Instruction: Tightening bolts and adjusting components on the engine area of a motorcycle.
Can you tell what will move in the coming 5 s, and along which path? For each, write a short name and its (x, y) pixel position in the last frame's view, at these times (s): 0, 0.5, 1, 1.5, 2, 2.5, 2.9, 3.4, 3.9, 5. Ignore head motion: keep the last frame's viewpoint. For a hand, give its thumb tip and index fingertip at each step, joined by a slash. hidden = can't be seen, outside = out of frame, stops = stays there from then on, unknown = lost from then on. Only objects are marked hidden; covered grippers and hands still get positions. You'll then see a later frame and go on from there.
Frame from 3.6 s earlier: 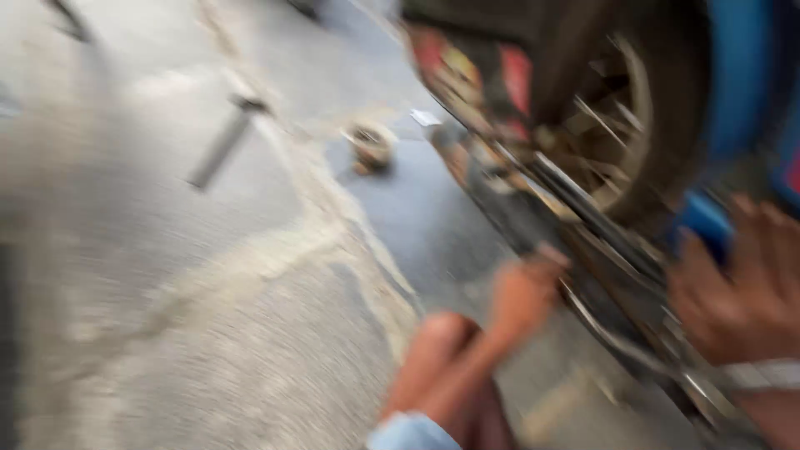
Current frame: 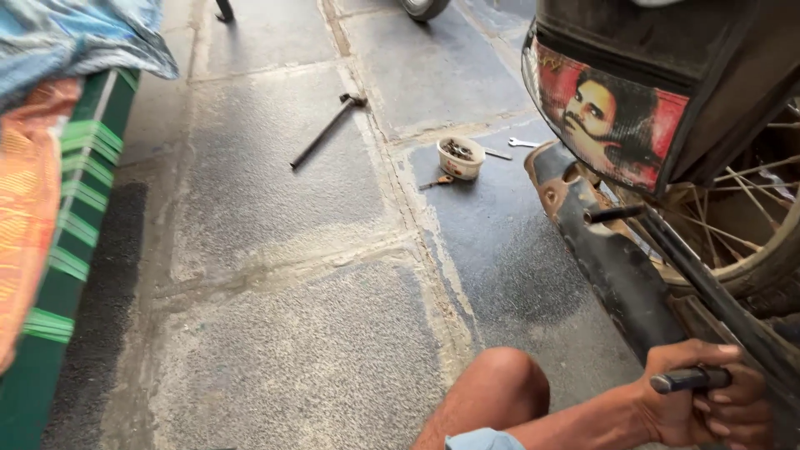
left hand: (722, 358)/(697, 393) (719, 372)/(695, 401) (673, 362)/(651, 401) (657, 324)/(643, 374) (627, 313)/(691, 395) (658, 339)/(699, 390) (701, 421)/(716, 416) (747, 430)/(734, 418) (718, 421)/(717, 417) outside

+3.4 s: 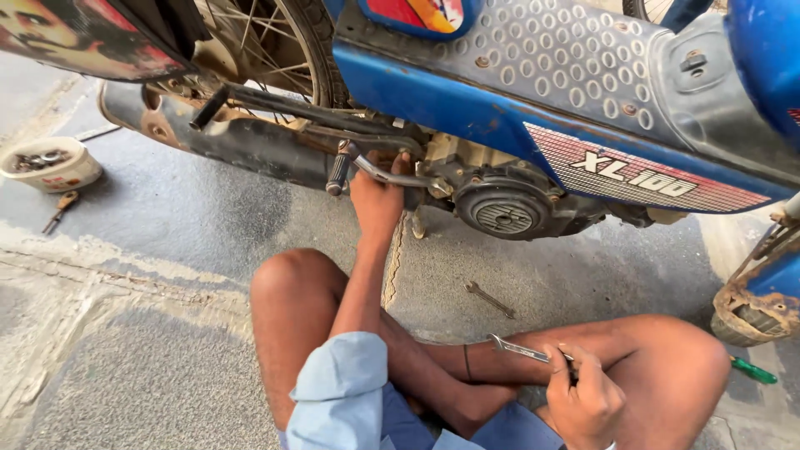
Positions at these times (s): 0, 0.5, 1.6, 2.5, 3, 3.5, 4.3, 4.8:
silver open-ended spanner: (530, 354) (480, 321) (451, 319) (471, 293) (456, 284) (452, 267) (445, 271) (439, 271)
left hand: (402, 157)/(397, 157) (395, 167)/(396, 165) (437, 325)/(438, 306) (440, 322)/(449, 312) (437, 300)/(438, 291) (452, 268)/(446, 274) (452, 235)/(461, 240) (452, 235)/(458, 242)
right hand: (550, 346)/(565, 346) (499, 313)/(507, 315) (495, 318)/(501, 312) (492, 315)/(503, 308) (491, 315)/(495, 304) (464, 289)/(453, 294) (440, 294)/(430, 310) (435, 291)/(418, 303)

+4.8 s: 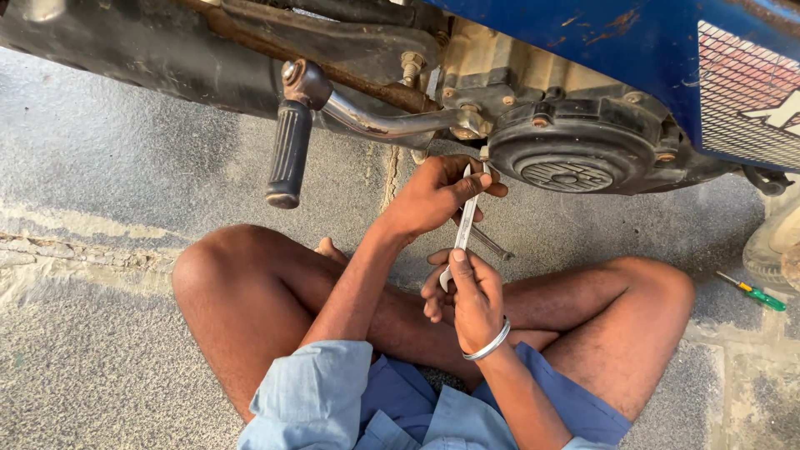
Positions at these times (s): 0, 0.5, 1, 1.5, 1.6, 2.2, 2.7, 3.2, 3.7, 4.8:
silver open-ended spanner: (465, 225) (456, 219) (458, 218) (452, 277) (441, 264) (435, 258) (431, 265) (543, 244) (494, 74) (476, 47)
left hand: (488, 177)/(492, 183) (489, 171)/(490, 183) (481, 159)/(492, 179) (481, 154)/(488, 173) (480, 156)/(486, 174) (446, 167)/(447, 180) (437, 215)/(424, 207) (422, 187)/(405, 178) (416, 88)/(414, 51) (412, 82)/(417, 47)
right hand: (460, 252)/(434, 264) (438, 240)/(416, 256) (439, 233)/(441, 251) (467, 292)/(473, 293) (467, 284)/(467, 280) (459, 266)/(469, 260) (457, 277)/(459, 261) (567, 269)/(555, 249) (549, 88)/(547, 76) (512, 52)/(520, 41)

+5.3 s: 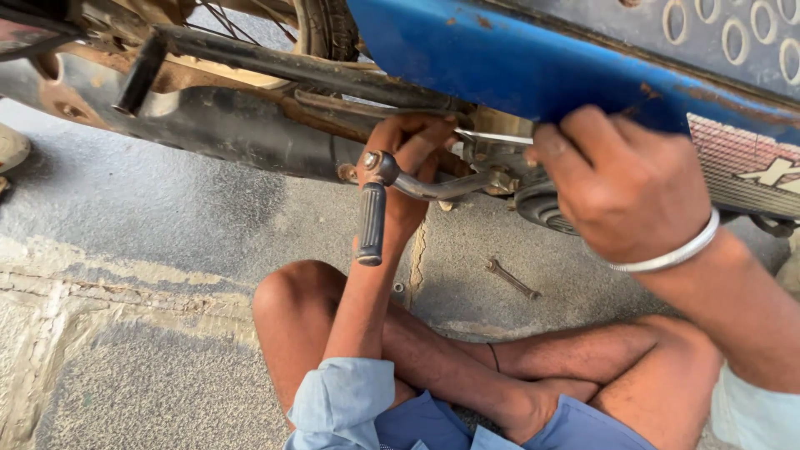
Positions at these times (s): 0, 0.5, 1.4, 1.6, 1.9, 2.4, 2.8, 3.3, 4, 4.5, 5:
silver open-ended spanner: (512, 140) (513, 165) (515, 168) (517, 142) (454, 135) hidden hidden hidden (502, 140) (503, 70) (499, 91)
left hand: (441, 140)/(453, 118) (440, 148)/(463, 125) (458, 157)/(470, 127) (456, 156)/(461, 114) (456, 148)/(441, 112) (426, 134)/(419, 123) (388, 126)/(387, 136) (443, 124)/(437, 108) (480, 140)/(473, 119) (464, 119)/(460, 104) (469, 122)/(458, 105)
right hand: (537, 155)/(546, 134) (543, 189)/(536, 170) (544, 194)/(536, 169) (549, 156)/(542, 136) (487, 115)/(477, 95) (395, 125)/(390, 107) (340, 119)/(333, 106) (470, 125)/(442, 116) (525, 158)/(491, 140) (512, 103)/(454, 90) (588, 90)/(587, 67)

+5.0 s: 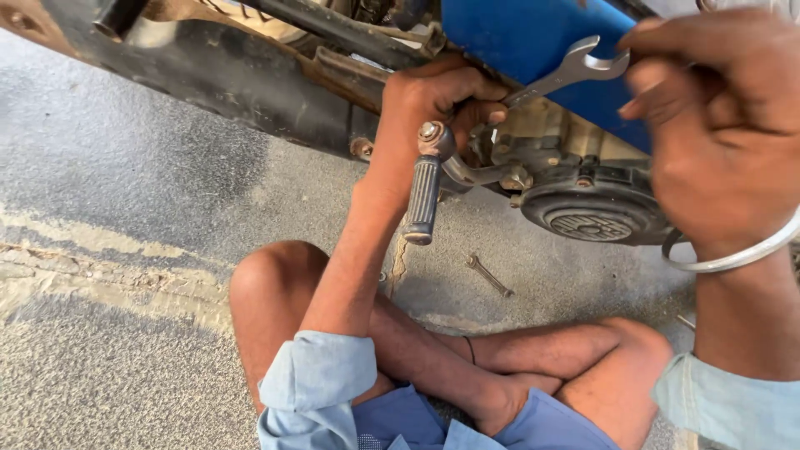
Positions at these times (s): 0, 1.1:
silver open-ended spanner: (552, 79) (442, 82)
left hand: (505, 108)/(499, 88) (443, 78)/(427, 44)
right hand: (656, 90)/(660, 66) (481, 142)/(490, 117)

